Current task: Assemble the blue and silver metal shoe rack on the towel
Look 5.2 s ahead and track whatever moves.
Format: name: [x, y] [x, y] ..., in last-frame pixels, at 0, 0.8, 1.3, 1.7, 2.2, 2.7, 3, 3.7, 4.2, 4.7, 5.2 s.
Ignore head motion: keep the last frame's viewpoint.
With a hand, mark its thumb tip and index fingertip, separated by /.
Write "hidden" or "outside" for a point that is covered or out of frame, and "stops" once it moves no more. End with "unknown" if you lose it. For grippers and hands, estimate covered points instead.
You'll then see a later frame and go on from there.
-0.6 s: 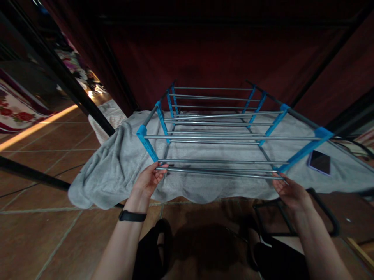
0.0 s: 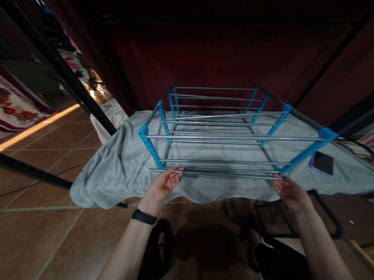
silver metal rod: [215, 174] [208, 174] [206, 174] [202, 174] [207, 173] [220, 174] [221, 173] [204, 168] [190, 165] [186, 163] [193, 160]
left hand: [177, 170]/[177, 168] [191, 174]/[191, 172] [193, 174]/[193, 173] [191, 172]/[190, 174] [187, 172]/[186, 170] [172, 167]/[175, 168] [162, 164]/[170, 165] [168, 156]/[171, 160] [177, 157]/[178, 160] [189, 159]/[188, 160] [205, 170]/[203, 163]
right hand: [282, 179]/[282, 176] [279, 177]/[277, 175] [272, 177]/[271, 175] [269, 177]/[270, 174] [274, 175]/[276, 175] [289, 179]/[290, 178] [291, 180]/[291, 178] [270, 183]/[269, 180] [246, 185]/[248, 189] [236, 191]/[236, 198] [222, 200]/[219, 202]

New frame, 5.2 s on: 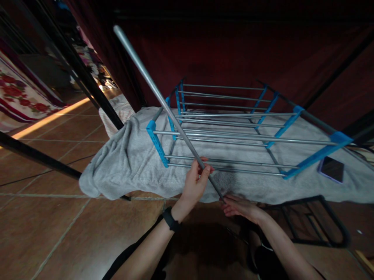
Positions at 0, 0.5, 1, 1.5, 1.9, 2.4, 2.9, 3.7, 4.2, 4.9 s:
silver metal rod: [198, 158] [229, 176] [235, 191] [226, 187] [226, 183] [227, 177] [215, 174] [232, 177] [232, 174] [226, 171]
left hand: [210, 168]/[208, 161] [222, 184]/[229, 179] [215, 193]/[224, 189] [211, 191]/[220, 186] [204, 188]/[216, 182] [196, 180]/[200, 178] [182, 176]/[186, 174] [175, 173]/[175, 172] [175, 163]/[172, 163] [165, 156]/[166, 156]
right hand: [224, 199]/[221, 202] [225, 201]/[220, 195] [230, 195]/[224, 194] [233, 191]/[227, 184] [240, 185]/[239, 181] [258, 179]/[256, 176] [284, 177]/[283, 175] [304, 183]/[307, 182] [302, 187]/[304, 183] [297, 185]/[299, 183]

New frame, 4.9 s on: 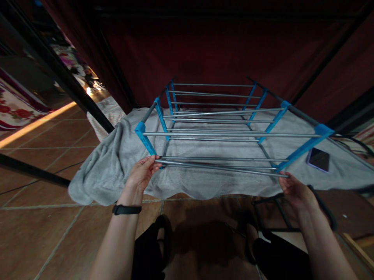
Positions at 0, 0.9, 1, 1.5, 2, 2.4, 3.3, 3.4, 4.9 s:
silver metal rod: [220, 169] [220, 168] [220, 168] [222, 168] [222, 170] [222, 170] [207, 167] [205, 168] [195, 167]
left hand: [157, 158]/[158, 158] [156, 154]/[161, 155] [155, 154]/[161, 154] [157, 155]/[164, 156] [161, 152]/[164, 153] [158, 152]/[163, 152] [149, 148]/[149, 144] [147, 148]/[146, 143] [194, 160]/[191, 155]
right hand: [287, 178]/[288, 175] [286, 178]/[285, 174] [286, 178]/[285, 173] [288, 178]/[288, 176] [288, 181]/[288, 177] [288, 181]/[287, 177] [273, 182]/[272, 181] [269, 182]/[269, 182] [237, 208]/[234, 207]

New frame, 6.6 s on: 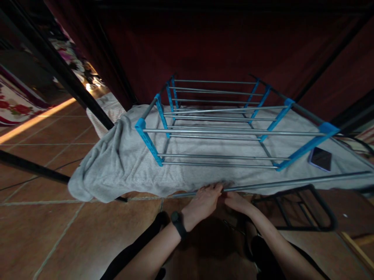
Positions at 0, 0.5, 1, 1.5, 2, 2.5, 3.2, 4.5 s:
silver metal rod: [245, 187] [232, 187] [224, 181] [227, 180] [221, 176] [223, 174] [229, 173] [225, 171]
left hand: [218, 195]/[222, 194] [205, 191]/[214, 189] [198, 186]/[208, 183] [196, 186]/[206, 182] [190, 182]/[193, 181] [183, 178]/[184, 177] [175, 176]/[175, 176] [162, 159]/[162, 162]
right hand: [219, 199]/[213, 199] [221, 194]/[215, 191] [235, 178]/[232, 178] [245, 176]/[243, 174] [263, 174]/[262, 171] [277, 174]/[277, 171] [291, 178]/[291, 173] [296, 177]/[300, 177]

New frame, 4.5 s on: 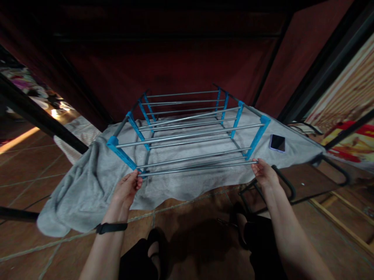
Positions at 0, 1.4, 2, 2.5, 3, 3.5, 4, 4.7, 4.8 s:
left hand: [140, 171]/[140, 173] [140, 174]/[142, 172] [140, 173]/[143, 173] [135, 176]/[143, 173] [134, 175]/[141, 173] [133, 174]/[140, 173] [129, 178]/[139, 174] [137, 178]/[136, 175] [137, 177]/[136, 175]
right hand: [258, 161]/[260, 161] [255, 162]/[254, 159] [258, 164]/[255, 160] [255, 163]/[255, 159] [255, 163]/[253, 159] stops

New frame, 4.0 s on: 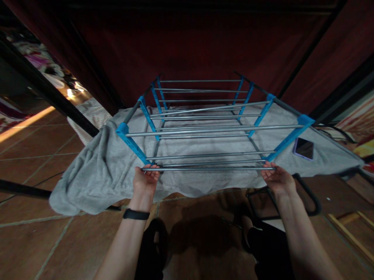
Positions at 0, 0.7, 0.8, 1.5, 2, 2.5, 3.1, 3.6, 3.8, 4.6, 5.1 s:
silver metal rod: [209, 169] [209, 170] [209, 170] [215, 170] [216, 173] [216, 172] [208, 175] [209, 174] stops
left hand: [138, 170]/[148, 166] [146, 170]/[145, 167] [146, 169]/[145, 166] [157, 169]/[157, 167] [167, 180]/[163, 179] [169, 177]/[170, 176] [190, 180]/[191, 177] [192, 180]/[195, 175] stops
right hand: [275, 169]/[274, 165] [277, 169]/[275, 164] [276, 169]/[275, 164] [280, 170]/[277, 164] [282, 170]/[280, 165] [281, 169]/[279, 165] [274, 168]/[272, 164] [268, 168]/[267, 163] [265, 167]/[265, 162] stops

